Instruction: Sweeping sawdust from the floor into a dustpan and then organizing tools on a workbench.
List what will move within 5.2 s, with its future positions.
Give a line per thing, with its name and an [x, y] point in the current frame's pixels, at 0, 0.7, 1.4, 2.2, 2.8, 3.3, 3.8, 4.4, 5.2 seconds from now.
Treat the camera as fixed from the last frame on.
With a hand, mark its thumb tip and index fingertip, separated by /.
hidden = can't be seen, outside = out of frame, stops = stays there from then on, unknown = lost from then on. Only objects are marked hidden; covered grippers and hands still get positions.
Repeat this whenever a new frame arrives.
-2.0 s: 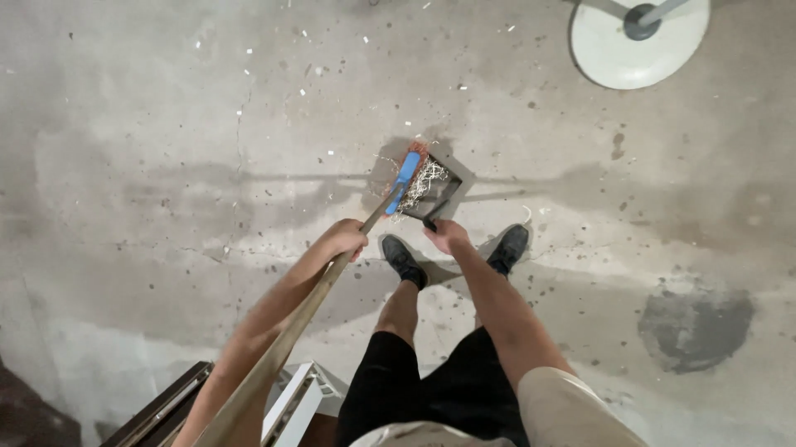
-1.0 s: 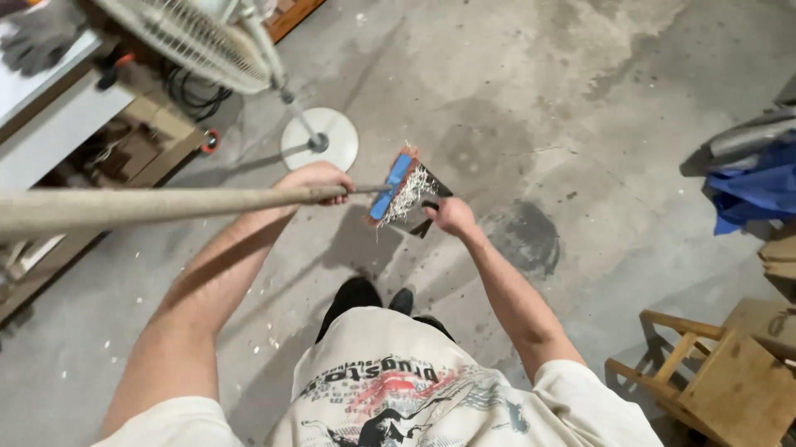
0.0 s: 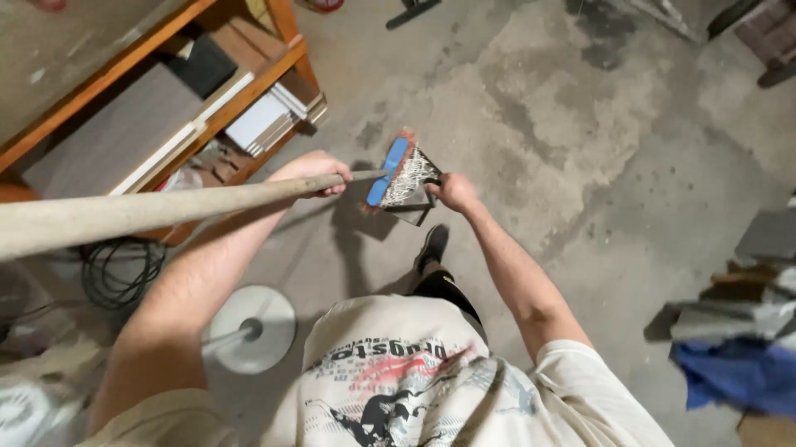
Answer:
broom with blue head and wooden handle: [274, 192] [335, 0] outside outside outside outside outside outside outside
metal dustpan with black handle: [415, 187] outside outside outside outside outside outside outside outside
left hand: [351, 178]/[346, 186] outside outside outside outside outside outside outside outside
right hand: [428, 186]/[441, 192] outside outside outside outside outside outside outside outside

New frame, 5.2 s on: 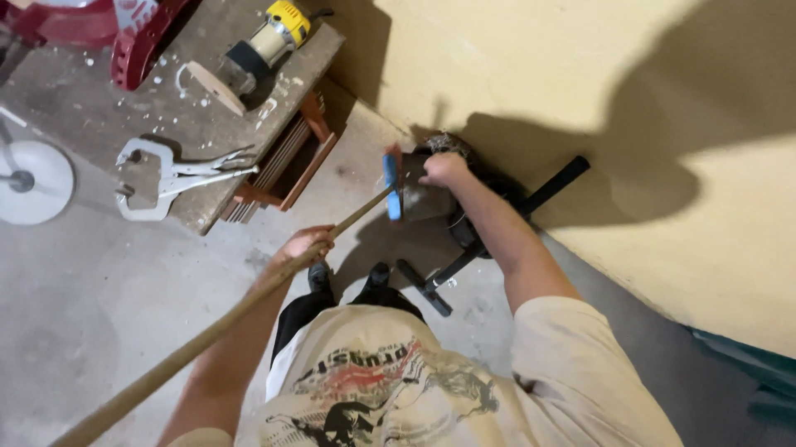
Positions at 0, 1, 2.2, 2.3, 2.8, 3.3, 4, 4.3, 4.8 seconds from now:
broom with blue head and wooden handle: [284, 276] [244, 295] outside outside outside outside outside outside outside
metal dustpan with black handle: [425, 192] [437, 195] [244, 321] [205, 337] outside outside outside outside outside
left hand: [329, 237]/[330, 228] [278, 271]/[286, 243] outside outside outside outside outside outside outside
right hand: [418, 184]/[435, 180] [464, 188]/[480, 188] [269, 300]/[285, 288] [223, 310]/[242, 298] outside outside outside outside outside

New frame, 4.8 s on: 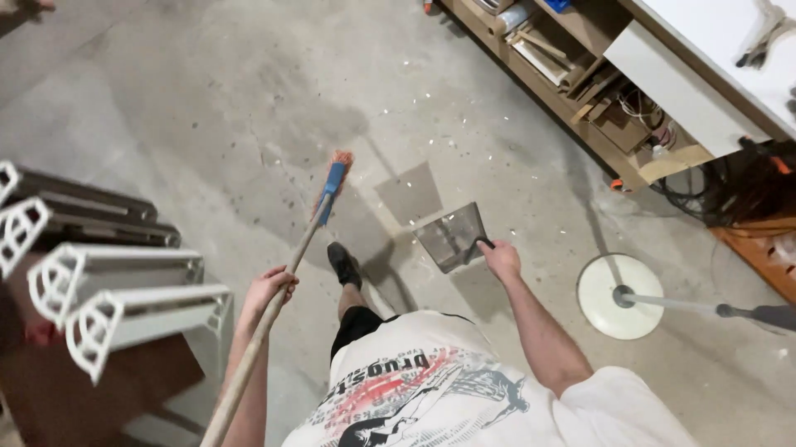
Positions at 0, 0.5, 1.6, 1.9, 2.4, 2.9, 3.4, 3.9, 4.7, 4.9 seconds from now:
broom with blue head and wooden handle: [269, 317] [208, 122] outside outside [345, 74] [350, 54] [332, 89] [339, 57] [401, 98] [393, 82]
metal dustpan with black handle: [451, 238] [417, 140] [421, 57] [413, 60] [401, 71] [408, 94] [429, 134] [461, 180] [452, 180] [452, 180]
left hand: [292, 277]/[289, 270] [249, 92]/[253, 95] outside outside [372, 55]/[370, 59] [382, 40]/[381, 42] [368, 86]/[368, 91] [365, 58]/[368, 60] [388, 130]/[394, 135] [379, 129]/[379, 130]
right hand: [481, 241]/[487, 249] [438, 156]/[449, 170] [419, 76]/[426, 90] [408, 83]/[413, 102] [389, 104]/[397, 117] [390, 126]/[397, 137] [421, 158]/[424, 171] [449, 193]/[453, 202] [428, 54]/[412, 74] [429, 28]/[410, 41]

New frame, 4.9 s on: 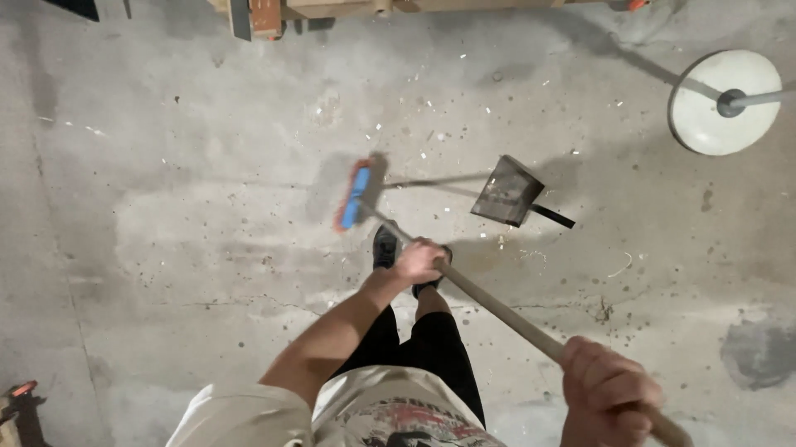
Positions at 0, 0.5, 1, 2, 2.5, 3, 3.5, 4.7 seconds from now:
broom with blue head and wooden handle: [458, 278] [439, 278] [420, 251] [360, 215] [372, 210] [413, 237] [429, 253] [472, 251]
left hand: [436, 266]/[438, 266] [427, 260]/[428, 255] [413, 239]/[420, 233] [363, 203]/[360, 204] [369, 200]/[380, 198] [407, 221]/[416, 222] [428, 243]/[424, 238] [456, 232]/[456, 236]
right hand: [619, 392]/[599, 412] outside [594, 377]/[558, 399] [495, 286]/[486, 302] [505, 293]/[494, 318] [548, 350]/[542, 379] [578, 373]/[571, 394] [604, 388]/[580, 379]

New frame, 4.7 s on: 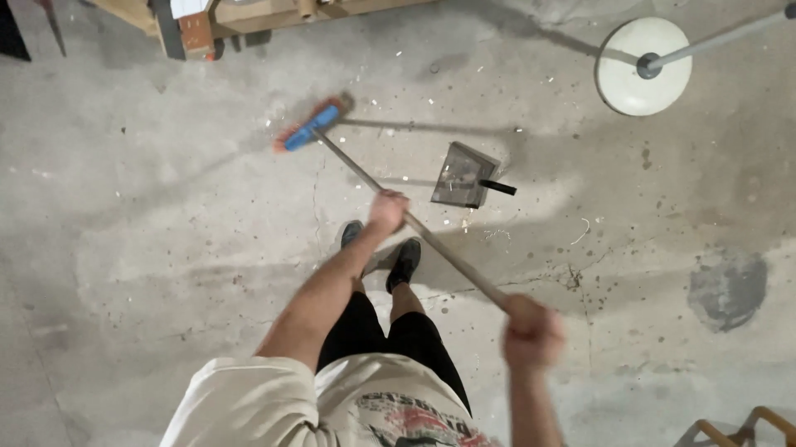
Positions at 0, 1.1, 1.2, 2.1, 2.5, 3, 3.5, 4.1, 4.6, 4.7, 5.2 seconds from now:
broom with blue head and wooden handle: [415, 225] [478, 227] [480, 209] [447, 239] [478, 290] [466, 289] [444, 288] [464, 303] [548, 321] [523, 317] [546, 317]
left hand: [407, 215]/[407, 218] [469, 216]/[462, 220] [467, 204]/[468, 202] [431, 225]/[432, 229] [462, 267]/[453, 276] [469, 277]/[455, 279] [446, 268]/[440, 268] [451, 291]/[446, 286] [518, 298]/[514, 297] [496, 300]/[491, 298] [513, 293]/[510, 299]
right hand: [536, 321]/[517, 318] [607, 359]/[588, 382] [586, 328]/[559, 345] [587, 348]/[563, 367] [619, 400]/[612, 433] [598, 348]/[581, 378] [592, 392]/[555, 414] [634, 356]/[614, 389] outside [736, 388]/[714, 420] [759, 425]/[746, 444]

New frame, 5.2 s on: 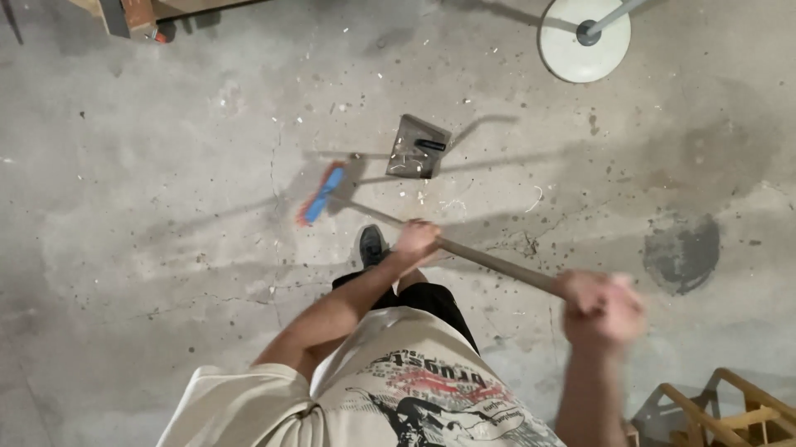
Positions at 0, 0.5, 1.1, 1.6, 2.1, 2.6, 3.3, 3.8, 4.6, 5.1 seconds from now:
broom with blue head and wooden handle: [448, 245] [462, 243] [446, 246] [434, 246] [432, 217] [439, 214] [374, 106] [437, 248] [412, 223] [448, 202]
left hand: [438, 239]/[437, 245] [458, 238]/[449, 243] [437, 242]/[435, 245] [437, 235]/[425, 246] [437, 218]/[431, 218] [433, 207]/[434, 210] [394, 130]/[399, 125] [450, 237]/[429, 248] [423, 208]/[407, 222] [456, 190]/[441, 202]
right hand: [592, 298]/[579, 315] [638, 300]/[607, 327] [603, 292]/[581, 321] [561, 294]/[549, 323] [535, 265]/[523, 294] [553, 271]/[529, 301] [452, 181]/[436, 203] [535, 308]/[515, 335] [440, 160]/[444, 145] [461, 152]/[466, 149]

